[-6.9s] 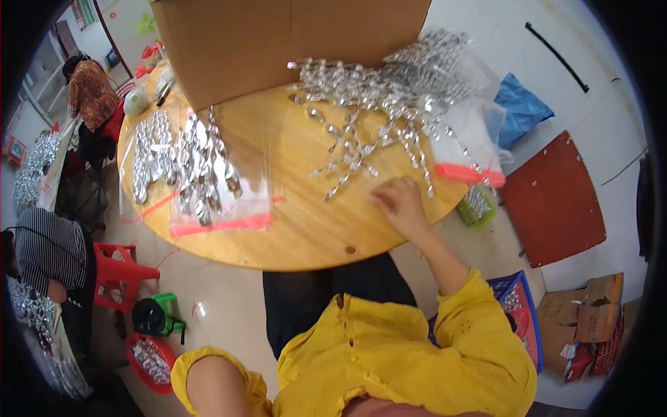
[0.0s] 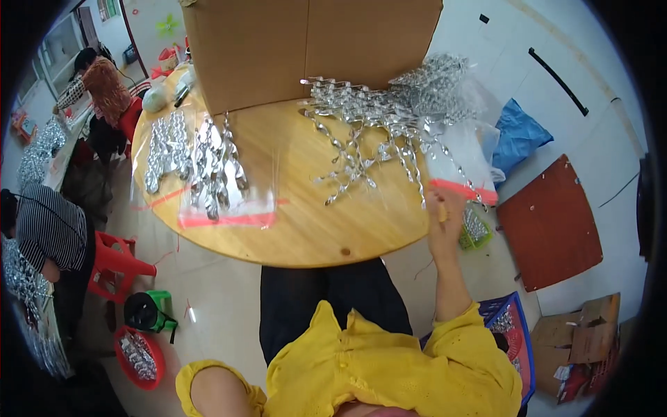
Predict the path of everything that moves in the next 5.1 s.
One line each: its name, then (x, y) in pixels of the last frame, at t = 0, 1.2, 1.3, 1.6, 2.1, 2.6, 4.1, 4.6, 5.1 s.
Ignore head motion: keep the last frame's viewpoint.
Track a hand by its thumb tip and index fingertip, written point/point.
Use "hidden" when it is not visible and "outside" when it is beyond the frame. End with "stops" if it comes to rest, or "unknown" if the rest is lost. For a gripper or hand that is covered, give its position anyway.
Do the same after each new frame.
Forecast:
silver spiral rod: (337, 144) (337, 144) (337, 144) (337, 144) (337, 144) (323, 154) (284, 312) (270, 306) (266, 306)
thin clear string: hidden hidden hidden (388, 148) (365, 207) (364, 214) (358, 221) (283, 266) (275, 266)
right hand: (430, 206)/(432, 197) (411, 127)/(404, 137) (420, 116)/(412, 126) (401, 137)/(393, 128) (375, 215)/(375, 215) (367, 224)/(371, 223) (369, 218)/(367, 209) (292, 264)/(293, 255) (288, 268)/(291, 261)

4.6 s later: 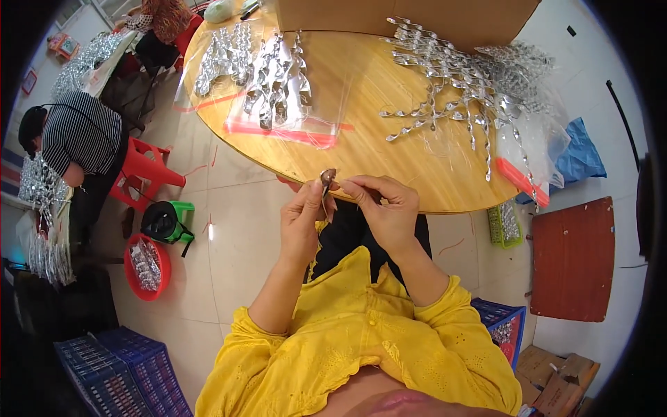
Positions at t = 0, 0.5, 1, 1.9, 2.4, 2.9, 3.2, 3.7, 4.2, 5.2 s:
silver spiral rod: (319, 227) (315, 226) (317, 228) (320, 236) (320, 211) (310, 225) (327, 219) (336, 219) (327, 222) hidden
thin clear string: (340, 188) (333, 186) (329, 190) (330, 209) (358, 149) (364, 135) (374, 131) (374, 134) (379, 126) (366, 164)
left hand: (316, 184)/(337, 177) (313, 186)/(333, 183) (318, 188)/(337, 185) (323, 189)/(337, 183) (331, 130)/(337, 129) (320, 127)/(326, 132) (355, 119)/(360, 125) (377, 125)/(382, 136) (352, 143)/(357, 144) (361, 170)/(368, 169)
right hand: (351, 189)/(354, 180) (346, 191)/(352, 185) (343, 190)/(348, 184) (337, 204)/(353, 141) (387, 149)/(389, 144) (410, 135)/(412, 137) (397, 130)/(402, 123) (386, 135)/(386, 128) (405, 112)/(418, 93) (373, 180)/(359, 170)

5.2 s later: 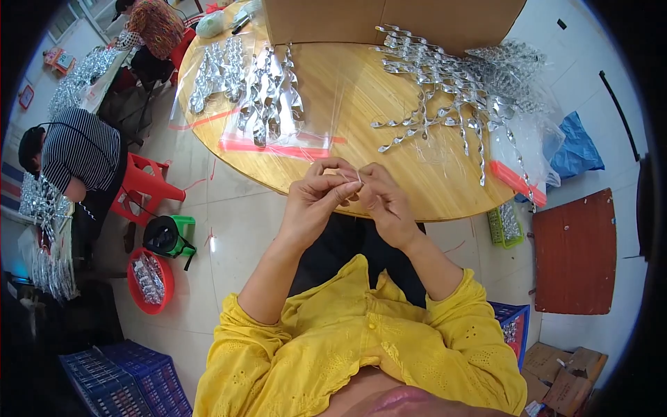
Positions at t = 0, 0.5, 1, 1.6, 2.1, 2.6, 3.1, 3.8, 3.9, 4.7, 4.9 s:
silver spiral rod: hidden hidden (294, 252) (271, 249) (265, 191) (262, 140) (261, 100) stops
thin clear string: (357, 177) (353, 200) (351, 197) (325, 215) (320, 217) hidden hidden hidden hidden hidden hidden
thin clear string: hidden hidden hidden hidden hidden hidden hidden hidden hidden (427, 132) (411, 139)
left hand: (352, 184)/(360, 182) (348, 203)/(349, 215) (323, 201)/(330, 199) (293, 225)/(294, 232) (266, 247)/(265, 250) (256, 152)/(273, 130) (245, 124)/(257, 113) (364, 164)/(367, 141) (368, 162)/(369, 139) (414, 135)/(411, 115) (400, 139)/(403, 130)
right hand: (364, 193)/(351, 183) (360, 205)/(347, 197) (379, 197)/(373, 194) (370, 210)/(366, 205) (421, 174)/(419, 169) (391, 217)/(388, 207) (421, 210)/(421, 203) (410, 158)/(415, 155) (416, 152)/(421, 150) (435, 128)/(433, 133) (424, 150)/(425, 152)

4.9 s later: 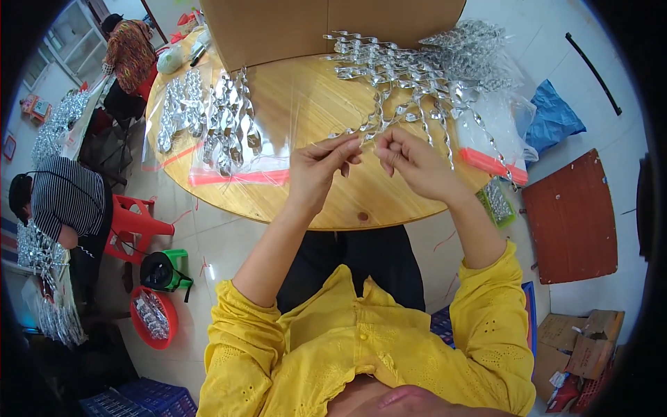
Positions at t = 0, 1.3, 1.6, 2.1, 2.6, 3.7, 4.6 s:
silver spiral rod: (488, 136) (488, 136) (488, 136) (491, 134) hidden (273, 284) (291, 278)
thin clear string: (367, 145) hidden hidden hidden hidden (311, 271) (322, 235)
left hand: (354, 147)/(357, 137) (512, 333)/(529, 340) outside/(526, 395) (310, 303)/(321, 291) (320, 292)/(329, 281) (210, 254)/(209, 245) (278, 226)/(289, 215)
right hand: (381, 153)/(384, 155) (461, 126)/(457, 129) (500, 80)/(497, 88) (468, 87)/(473, 92) (469, 100)/(471, 95) (299, 206)/(300, 211) (310, 200)/(310, 201)

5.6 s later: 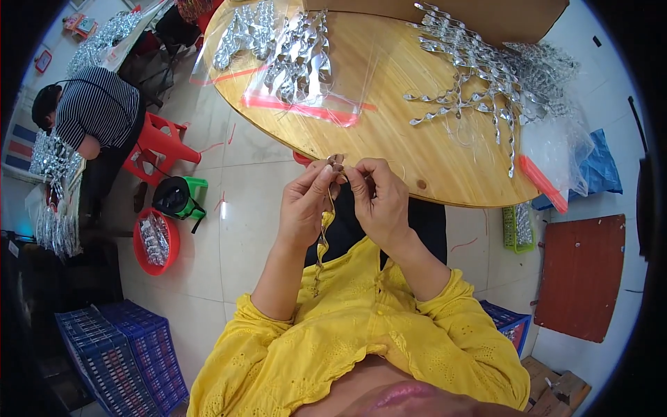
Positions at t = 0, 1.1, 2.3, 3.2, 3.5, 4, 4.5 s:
silver spiral rod: (324, 229) (326, 231) (334, 213) (354, 231) (353, 227) (344, 209) hidden
thin clear string: (345, 173) (332, 187) (391, 128) (402, 126) (401, 126) (384, 150) (387, 145)
left hand: (329, 170)/(341, 160) (323, 172)/(341, 163) (365, 122)/(367, 128) (407, 120)/(404, 117) (408, 125)/(409, 121) (355, 131)/(370, 126) (382, 159)/(388, 154)
right hand: (350, 172)/(361, 170) (347, 173)/(354, 166) (420, 130)/(424, 128) (414, 137)/(419, 123) (418, 126)/(425, 116) (411, 150)/(441, 143) (412, 155)/(407, 154)

